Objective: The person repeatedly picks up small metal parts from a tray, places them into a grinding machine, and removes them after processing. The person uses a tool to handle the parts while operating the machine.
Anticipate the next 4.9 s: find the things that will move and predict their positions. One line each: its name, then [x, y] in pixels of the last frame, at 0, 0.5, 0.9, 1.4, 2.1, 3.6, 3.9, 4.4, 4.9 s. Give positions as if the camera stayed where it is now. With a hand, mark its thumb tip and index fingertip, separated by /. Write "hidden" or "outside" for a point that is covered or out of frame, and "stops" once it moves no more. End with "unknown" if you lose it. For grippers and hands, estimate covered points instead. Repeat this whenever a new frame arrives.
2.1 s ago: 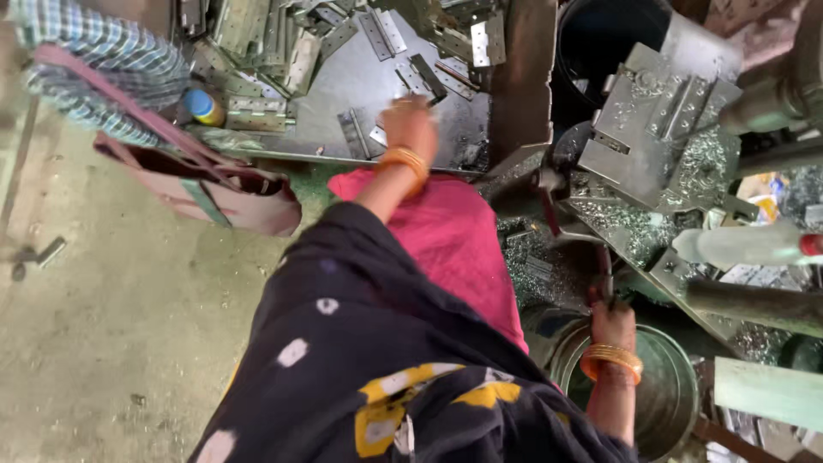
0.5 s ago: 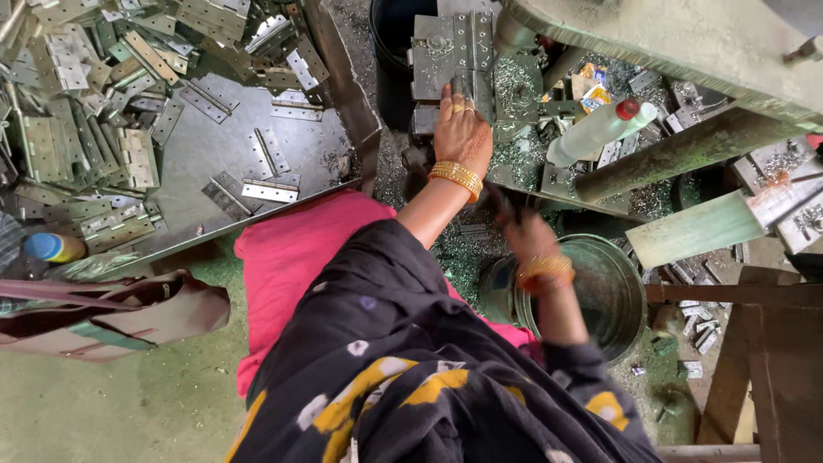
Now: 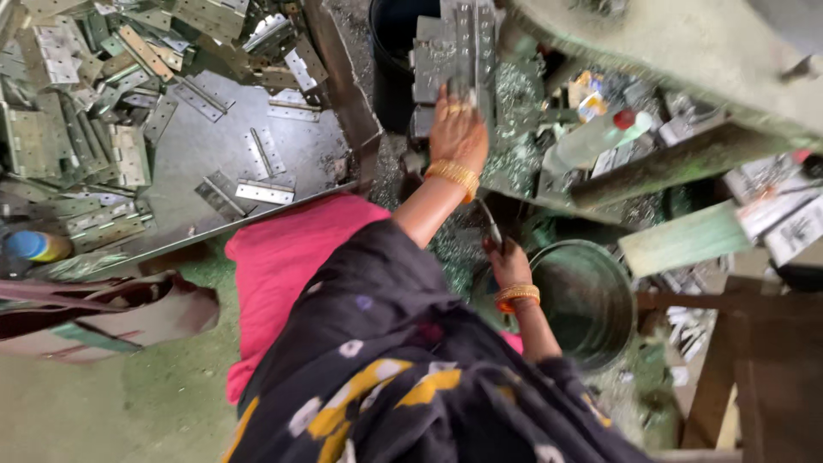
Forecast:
bent metal machine lever: [486, 212] [487, 208] [488, 203] [497, 207] [491, 218] [508, 198] [506, 206] [492, 214] [482, 211]
shiny steel hinge: [262, 153] [262, 153] [262, 153] [262, 153] [262, 153] [262, 153] [271, 145] [290, 173] [440, 129]
steel hinge with holes: [471, 39] [470, 23] [472, 6] [472, 6] [472, 6] hidden hidden hidden hidden
left hand: [486, 116]/[474, 101] [478, 103]/[474, 88] [477, 96]/[471, 84] [505, 107]/[504, 92] [483, 141]/[476, 143] [293, 156]/[270, 143] [283, 154]/[261, 141] [296, 186]/[281, 169] [415, 133]/[410, 130]
right hand: [502, 240]/[503, 232] [492, 241]/[500, 245] [498, 242]/[497, 234] [498, 229]/[495, 224] [497, 239]/[503, 243] [517, 247]/[523, 254] [516, 250]/[522, 256] [502, 251]/[507, 250] [489, 251]/[495, 248]

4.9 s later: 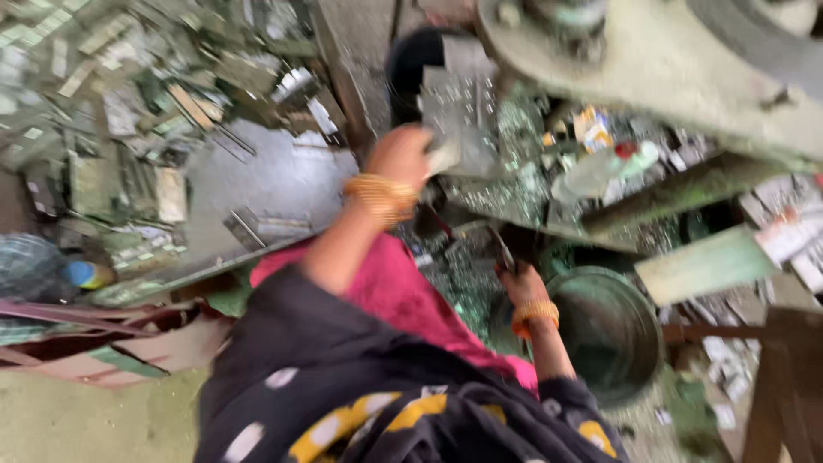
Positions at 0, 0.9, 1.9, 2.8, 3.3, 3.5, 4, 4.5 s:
bent metal machine lever: [491, 231] [510, 234] [506, 234] [498, 218] [498, 231] [490, 234] [481, 229] [500, 233]
shiny steel hinge: [440, 154] [472, 102] [454, 98] [450, 52] stops
left hand: [422, 160]/[417, 157] [493, 163]/[485, 157] [494, 151]/[484, 147] [482, 129]/[478, 124] [477, 130]/[473, 125] [474, 131]/[472, 125] [472, 121]/[466, 110] [487, 180]/[502, 169]
right hand: [499, 270]/[506, 268] [514, 257]/[524, 255] [524, 265]/[526, 262] [508, 258]/[512, 255] [507, 263]/[519, 263] [501, 263]/[511, 260] [493, 261]/[503, 264] [507, 244]/[520, 232]

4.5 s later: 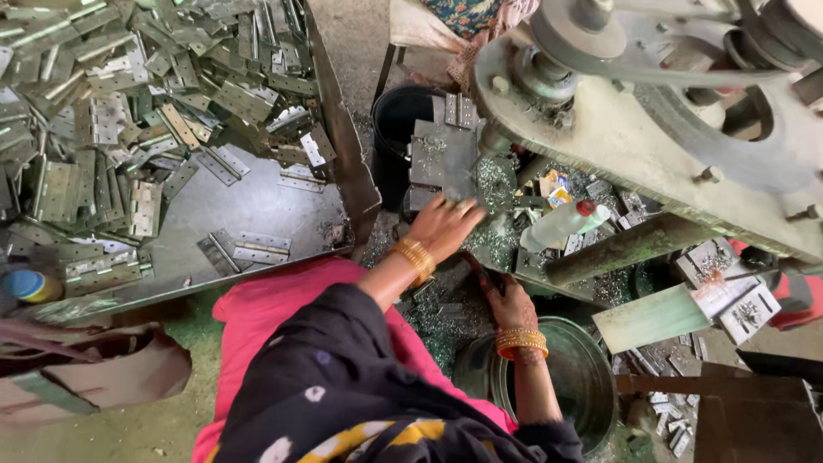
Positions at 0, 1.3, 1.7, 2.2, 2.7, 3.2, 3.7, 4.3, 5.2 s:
shiny steel hinge: [261, 248] [261, 248] [261, 248] [261, 248] [261, 248] [283, 249] [288, 230] [462, 179] [464, 143]
left hand: [468, 219]/[482, 210] [467, 205]/[457, 200] [474, 194]/[463, 187] [469, 185]/[463, 172] [475, 177]/[481, 152] [288, 242]/[292, 230] [292, 241]/[286, 230] [464, 199]/[459, 200] [464, 198]/[461, 203]
right hand: [484, 279]/[496, 270] [483, 294]/[488, 299] [482, 290]/[489, 292] [490, 300]/[488, 295] [486, 306]/[487, 307] [525, 272]/[530, 274] [527, 271]/[533, 269] [500, 279]/[514, 272] [494, 303]/[499, 302]

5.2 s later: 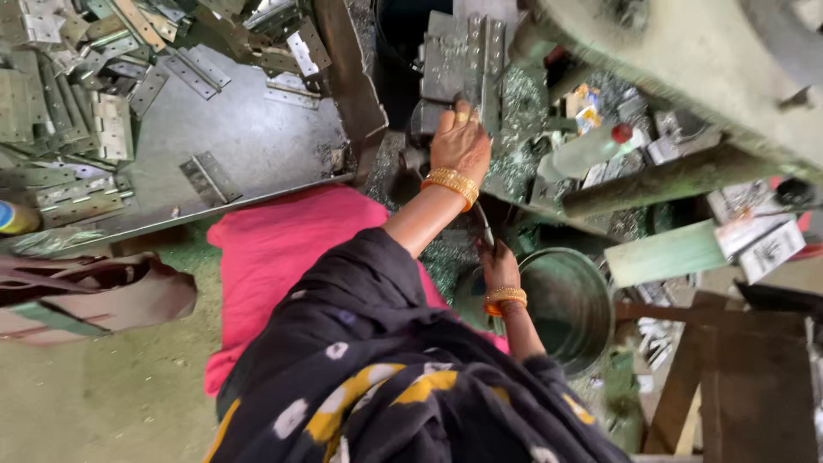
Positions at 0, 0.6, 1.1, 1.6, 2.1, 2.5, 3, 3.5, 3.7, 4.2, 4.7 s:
bent metal machine lever: [480, 215] [491, 205] [479, 217] [488, 201] [494, 205] [486, 216] [486, 207] [492, 200] [494, 204] [494, 213] [490, 212]
dark steel hinge: [210, 179] [210, 179] [210, 179] [210, 179] [210, 179] [210, 179] [210, 179] [210, 179] [210, 179] [210, 179] [189, 179]
shiny steel hinge: [484, 54] [483, 39] [482, 2] [482, 2] [482, 2] [482, 2] [482, 2] hidden hidden hidden hidden
left hand: [473, 126]/[469, 132] [475, 127]/[461, 130] [477, 100]/[469, 101] [470, 164]/[481, 150] [467, 167]/[461, 157] [482, 138]/[476, 143] [484, 123]/[474, 123] [482, 111]/[473, 106] [488, 101]/[481, 104] [483, 114]/[482, 111] [231, 172]/[209, 158]
right hand: [495, 243]/[499, 242] [490, 244]/[493, 243] [491, 248]/[499, 247] [490, 237]/[507, 232] [499, 234]/[500, 205] [489, 247]/[495, 250] [491, 245]/[499, 248] [496, 241]/[504, 244] [496, 232]/[508, 238] [499, 253]/[500, 250] [498, 250]/[510, 259]

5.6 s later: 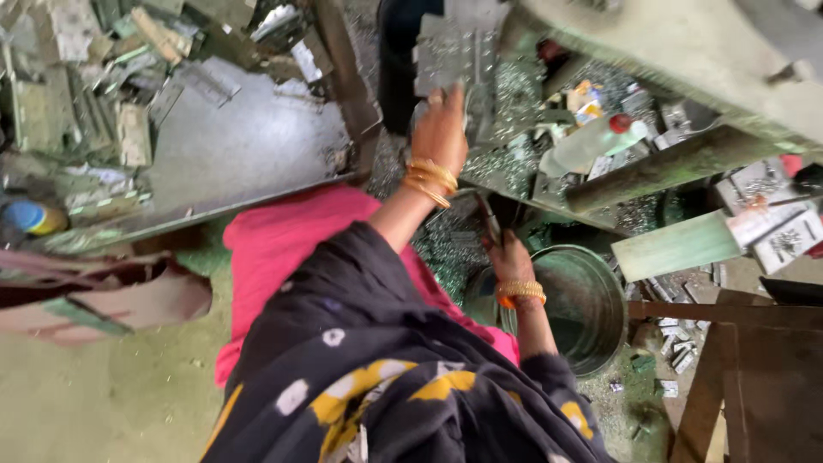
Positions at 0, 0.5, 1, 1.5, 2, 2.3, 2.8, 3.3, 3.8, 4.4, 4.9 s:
bent metal machine lever: [485, 206] [491, 210] [484, 216] [489, 207] [483, 197] [488, 199] [492, 194] [498, 195] [483, 207] [500, 204] [503, 205]
dark steel hinge: [460, 109] [481, 56] [479, 52] [480, 44] [470, 4] hidden hidden hidden hidden hidden hidden
left hand: [451, 120]/[453, 88] [489, 116]/[488, 113] [483, 127]/[475, 130] [484, 112]/[478, 108] [465, 127]/[465, 114] [498, 131]/[514, 115] [475, 144]/[467, 146] [481, 126]/[474, 129] [476, 118]/[465, 112] [485, 100]/[475, 93] [424, 116]/[419, 109]
right hand: [487, 239]/[501, 239] [489, 234]/[500, 226] [497, 244]/[501, 252] [500, 243]/[496, 237] [494, 227]/[500, 226] [492, 219]/[500, 213] [497, 216]/[507, 206] [501, 230]/[505, 234] [499, 239]/[500, 236] [499, 234]/[507, 236] [514, 237]/[523, 235]

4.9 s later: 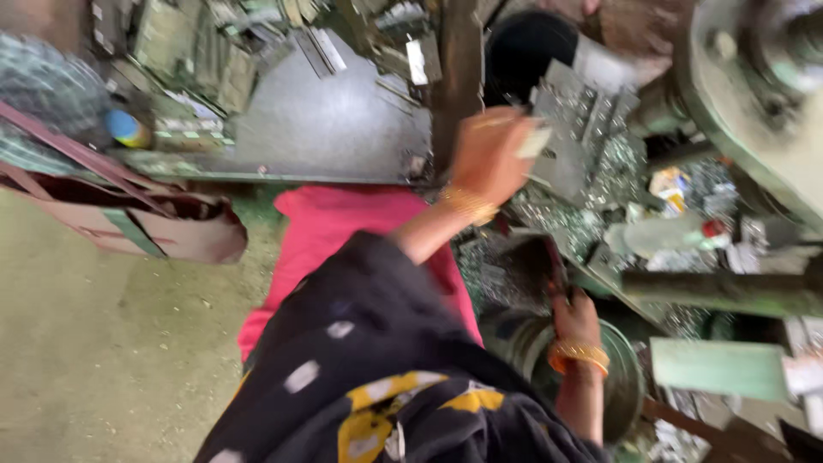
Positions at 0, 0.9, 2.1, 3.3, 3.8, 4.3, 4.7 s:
bent metal machine lever: [552, 251] [552, 250] [545, 244] [532, 242] [534, 243] [534, 240] [552, 256]
grey steel hinge: [320, 50] [310, 31] [524, 129] [619, 86] [613, 73] [607, 60] [607, 60]
left hand: [522, 144]/[519, 135] [348, 67]/[328, 50] [485, 127]/[501, 95] [572, 163]/[566, 159] [568, 157]/[561, 155] [556, 161]/[553, 147] [595, 175]/[603, 171]
right hand: [553, 286]/[560, 286] [554, 298]/[561, 309] [541, 274]/[554, 280] [534, 281]/[539, 280] [533, 285]/[533, 284] [532, 279]/[538, 280] [543, 270]/[549, 269]

